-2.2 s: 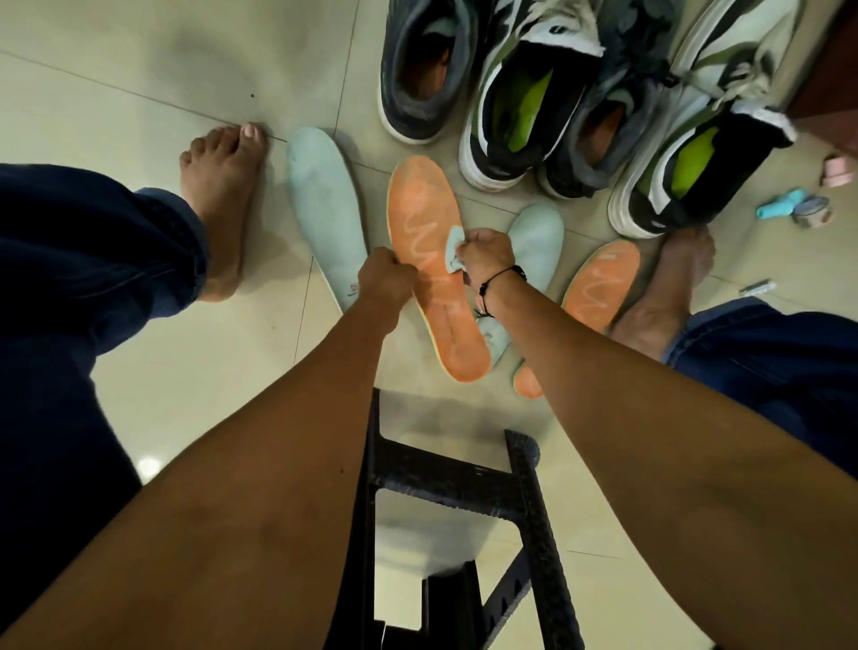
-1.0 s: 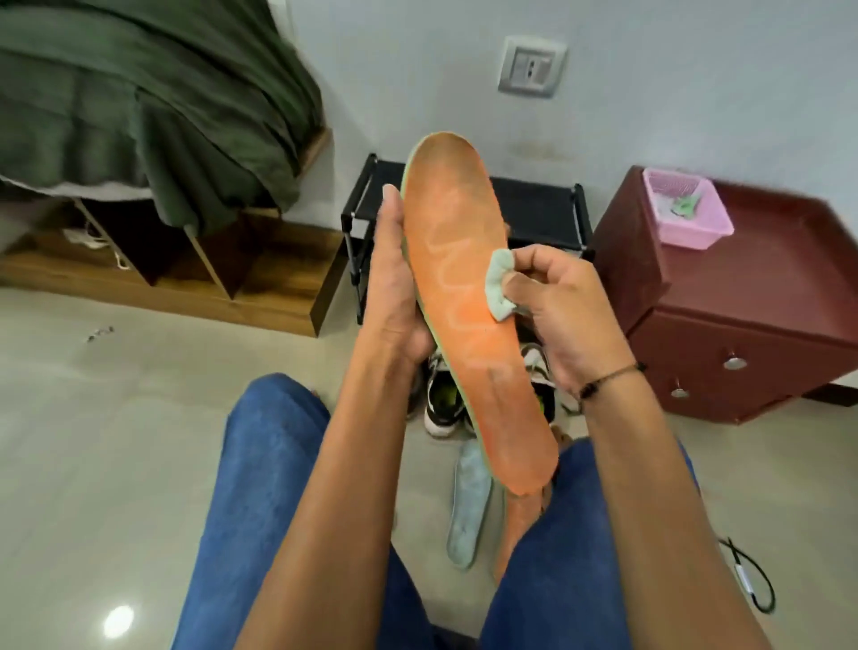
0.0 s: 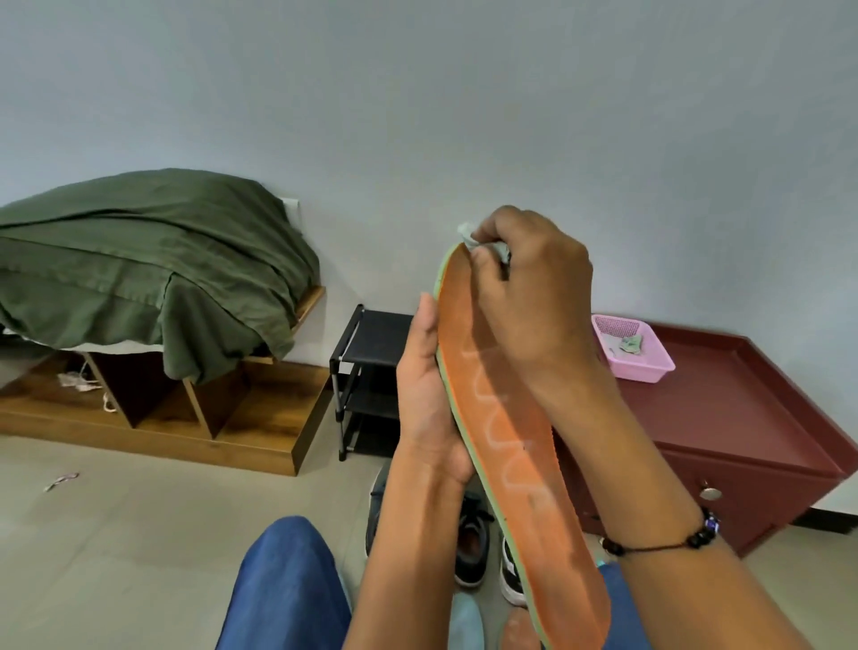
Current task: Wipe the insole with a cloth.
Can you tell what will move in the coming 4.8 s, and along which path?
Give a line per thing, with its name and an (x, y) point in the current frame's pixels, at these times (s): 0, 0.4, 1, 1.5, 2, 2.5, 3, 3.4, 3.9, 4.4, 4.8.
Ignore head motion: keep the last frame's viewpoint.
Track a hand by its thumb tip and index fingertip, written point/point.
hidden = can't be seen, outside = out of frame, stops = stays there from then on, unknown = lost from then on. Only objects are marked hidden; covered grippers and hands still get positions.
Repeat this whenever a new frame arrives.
orange insole with green edge: (512, 442) (493, 451) (511, 461) (497, 464) (489, 462) (493, 463) (479, 460) (468, 440) (486, 464) (485, 477) (500, 455)
small pale green cloth: (477, 241) (473, 294) (505, 298) (504, 273) (487, 294) (453, 323) (425, 336) (494, 290) (464, 316) (440, 335) (483, 349)
left hand: (446, 306)/(518, 313) (407, 305)/(499, 312) (426, 316)/(520, 325) (435, 327)/(509, 341) (424, 337)/(492, 348) (420, 350)/(482, 347) (417, 350)/(471, 344) (397, 337)/(475, 332) (421, 354)/(478, 356) (424, 355)/(485, 355) (429, 345)/(507, 358)
right hand: (483, 241)/(478, 239) (464, 284)/(466, 281) (495, 278)/(499, 279) (521, 277)/(513, 278) (504, 297)/(500, 302) (459, 321)/(461, 333) (443, 327)/(442, 335) (506, 294)/(502, 299) (471, 312)/(473, 324) (461, 336)/(447, 335) (483, 338)/(478, 329)

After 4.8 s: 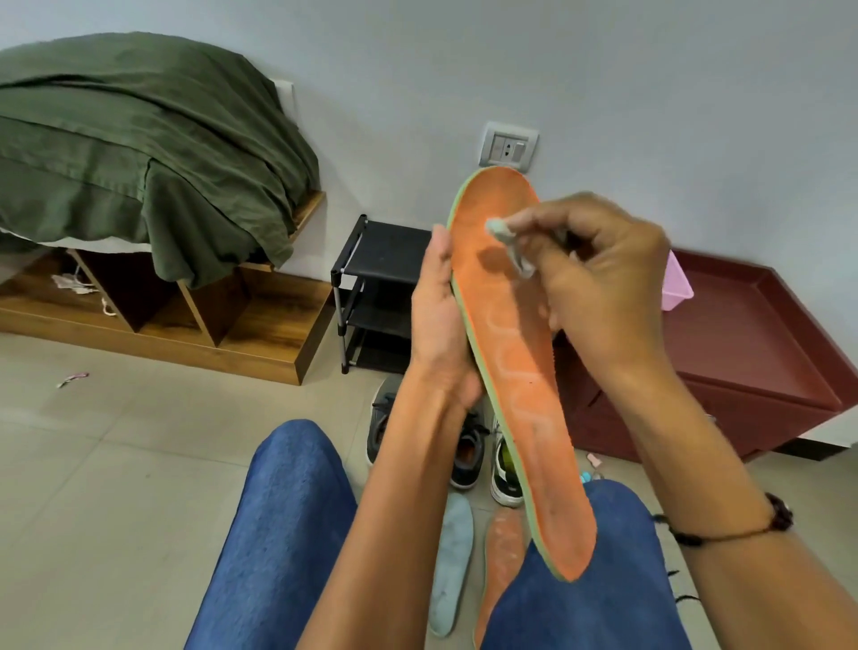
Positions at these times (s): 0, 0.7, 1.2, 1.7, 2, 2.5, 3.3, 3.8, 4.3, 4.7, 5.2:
orange insole with green edge: (517, 365) (490, 374) (490, 388) (476, 386) (480, 379) (488, 366) (503, 376) (504, 379) (497, 384) (487, 358) (495, 378)
small pale green cloth: (511, 243) (506, 225) (477, 336) (439, 333) (452, 344) (493, 283) (455, 283) (444, 279) (445, 269) (517, 223) (515, 220)
left hand: (444, 240)/(536, 256) (430, 240)/(513, 255) (415, 264)/(498, 273) (406, 258)/(493, 264) (416, 256)/(494, 265) (416, 259)/(494, 262) (445, 251)/(503, 260) (451, 249)/(483, 260) (435, 269)/(490, 265) (419, 247)/(491, 254) (434, 263)/(491, 286)
right hand: (510, 230)/(508, 217) (514, 218)/(501, 211) (487, 322)/(465, 309) (448, 331)/(432, 336) (443, 332)/(440, 335) (506, 272)/(502, 278) (470, 276)/(469, 293) (460, 275)/(457, 286) (463, 268)/(458, 280) (536, 226)/(531, 225) (533, 226)/(527, 232)

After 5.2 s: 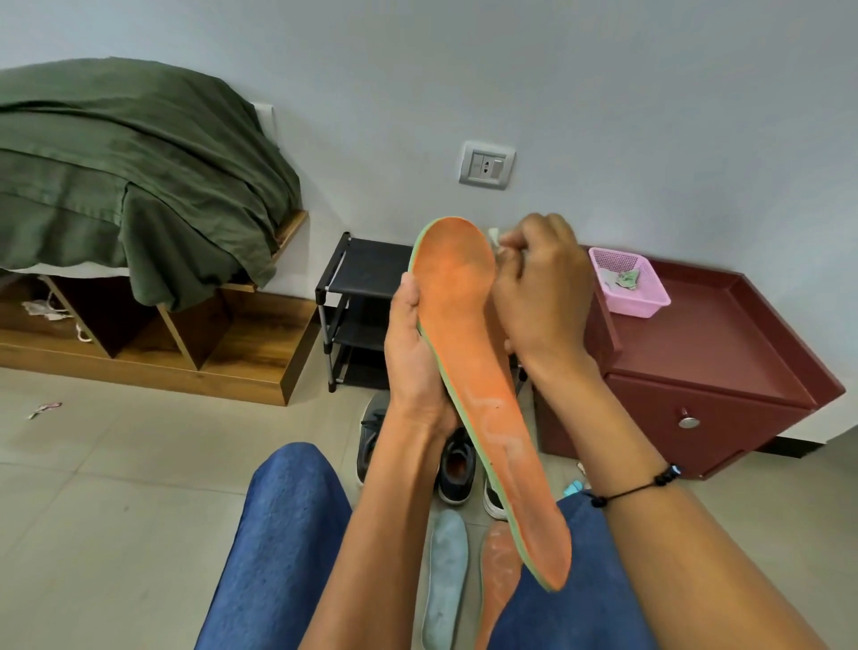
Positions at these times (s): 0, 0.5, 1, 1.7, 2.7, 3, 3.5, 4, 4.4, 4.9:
orange insole with green edge: (483, 394) (482, 401) (479, 405) (466, 377) (466, 337) (454, 332) (455, 333) (463, 345) (455, 332) (456, 333)
small pale green cloth: (496, 239) (468, 239) (460, 237) (457, 307) (476, 279) (446, 296) (426, 317) (421, 319) (494, 304) (486, 315)
left hand: (419, 282)/(476, 303) (414, 278)/(473, 287) (412, 288)/(470, 302) (383, 273)/(464, 271) (389, 273)/(489, 271) (374, 283)/(487, 294) (379, 279)/(492, 285) (396, 289)/(481, 302) (381, 279)/(480, 282) (375, 285)/(475, 279)
right hand: (514, 244)/(508, 249) (482, 240)/(482, 248) (475, 234)/(474, 246) (462, 292)/(463, 303) (487, 264)/(483, 264) (458, 300)/(454, 308) (443, 319)/(439, 328) (442, 322)/(434, 323) (507, 304)/(501, 304) (494, 309)/(492, 315)

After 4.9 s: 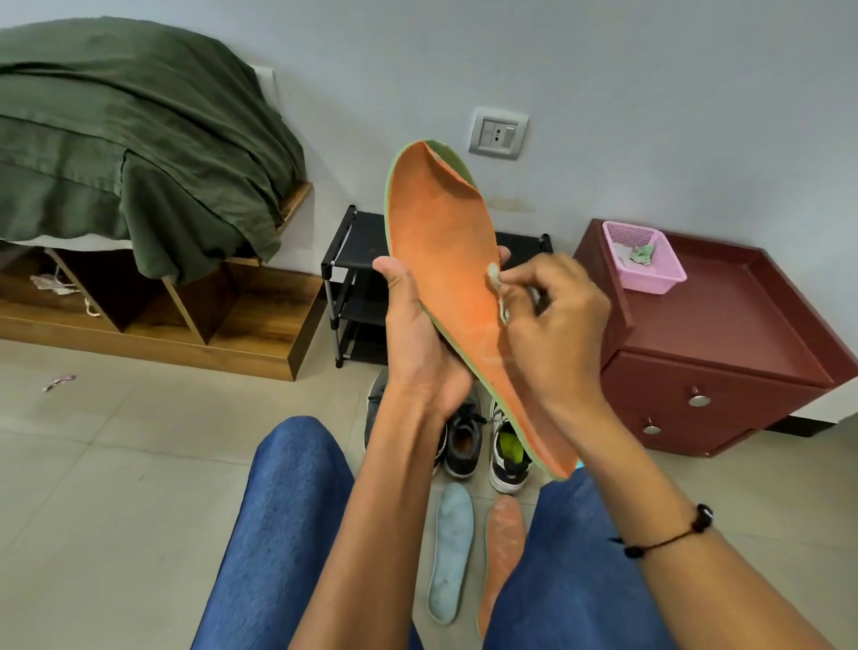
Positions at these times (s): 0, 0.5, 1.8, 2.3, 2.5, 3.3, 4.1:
orange insole with green edge: (466, 306) (463, 305) (482, 288) (464, 291) (465, 313) (476, 314) (479, 325)
small pale green cloth: (499, 287) (482, 298) (521, 274) (494, 258) (477, 263) (444, 318) (454, 362)
left hand: (382, 254)/(487, 249) (378, 259)/(491, 252) (443, 261)/(518, 267) (451, 250)/(506, 257) (406, 245)/(489, 260) (421, 267)/(522, 294) (434, 281)/(525, 304)
right hand: (507, 280)/(505, 286) (489, 294)/(484, 308) (525, 269)/(530, 258) (497, 258)/(496, 249) (478, 263)/(473, 242) (463, 327)/(448, 319) (469, 354)/(449, 337)

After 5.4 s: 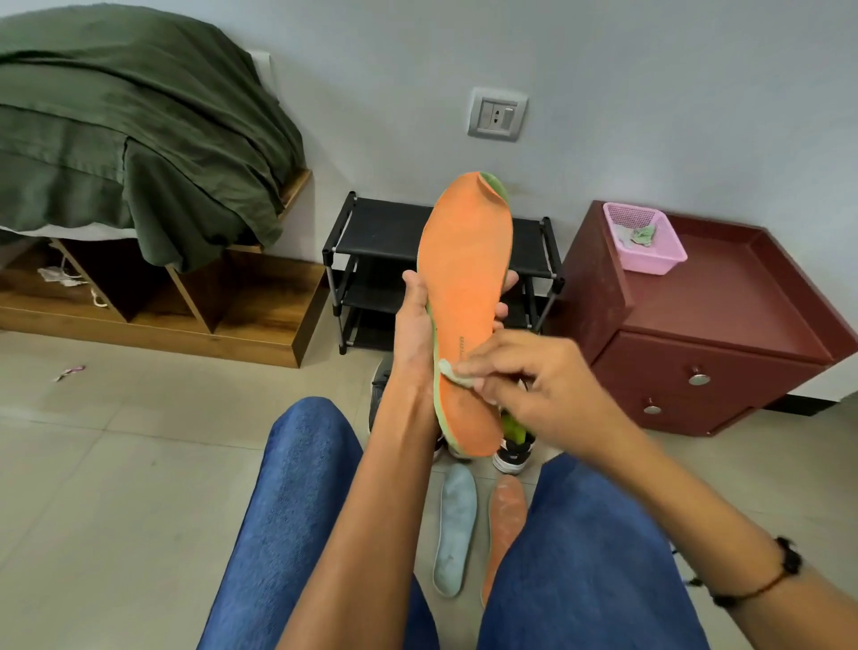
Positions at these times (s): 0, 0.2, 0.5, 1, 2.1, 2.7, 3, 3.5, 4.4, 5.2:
orange insole with green edge: (465, 311) (459, 301) (447, 292) (453, 258) (438, 254) (439, 227) (424, 232) (426, 209) (420, 217) (415, 206)
small pale green cloth: (457, 374) (504, 275) (452, 333) (456, 314) (449, 313) (433, 271) (410, 376) (410, 321) (464, 290) (440, 319)
left hand: (412, 263)/(499, 274) (446, 260)/(497, 272) (418, 270)/(492, 284) (417, 245)/(512, 276) (413, 249)/(480, 268) (402, 255)/(467, 260) (380, 257)/(464, 256) (384, 252)/(469, 265) (407, 256)/(442, 254) (372, 255)/(465, 255)
right hand: (471, 374)/(449, 354) (512, 270)/(498, 243) (470, 331)/(452, 321) (468, 312)/(452, 298) (455, 304)/(440, 300) (436, 270)/(434, 272) (417, 369)/(399, 370) (423, 324)/(412, 331) (472, 289)/(454, 286) (455, 321)/(442, 323)

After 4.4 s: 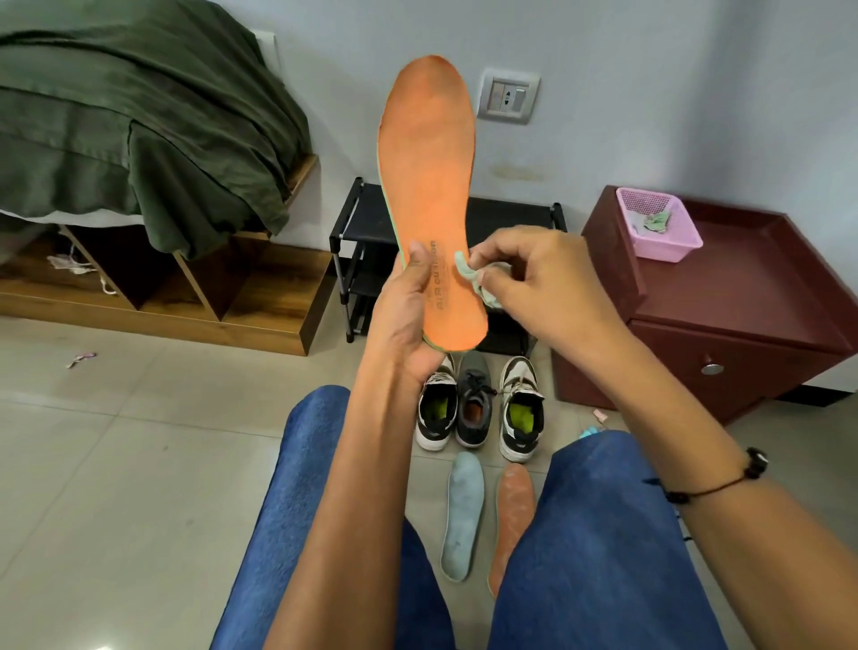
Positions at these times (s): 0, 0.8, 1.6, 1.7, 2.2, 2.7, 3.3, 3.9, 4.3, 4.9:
orange insole with green edge: (432, 201) (428, 189) (439, 202) (438, 203) (449, 204) (458, 211) (465, 204) (455, 205) (466, 193) (473, 196)
small pale green cloth: (477, 276) (453, 306) (456, 319) (482, 290) (461, 326) (458, 304) (458, 311) (465, 318) (504, 272) (508, 257)
left hand: (418, 242)/(453, 240) (383, 240)/(478, 240) (408, 238)/(506, 256) (407, 239)/(499, 248) (413, 242)/(514, 254) (427, 244)/(515, 266) (432, 244)/(518, 268) (416, 237)/(510, 253) (428, 234)/(509, 240) (437, 236)/(510, 240)
right hand: (486, 274)/(467, 272) (468, 307)/(455, 310) (456, 314)/(451, 304) (486, 290)/(480, 279) (459, 321)/(448, 319) (469, 306)/(452, 310) (463, 312)/(444, 311) (476, 321)/(457, 321) (518, 271)/(503, 273) (525, 255)/(504, 254)

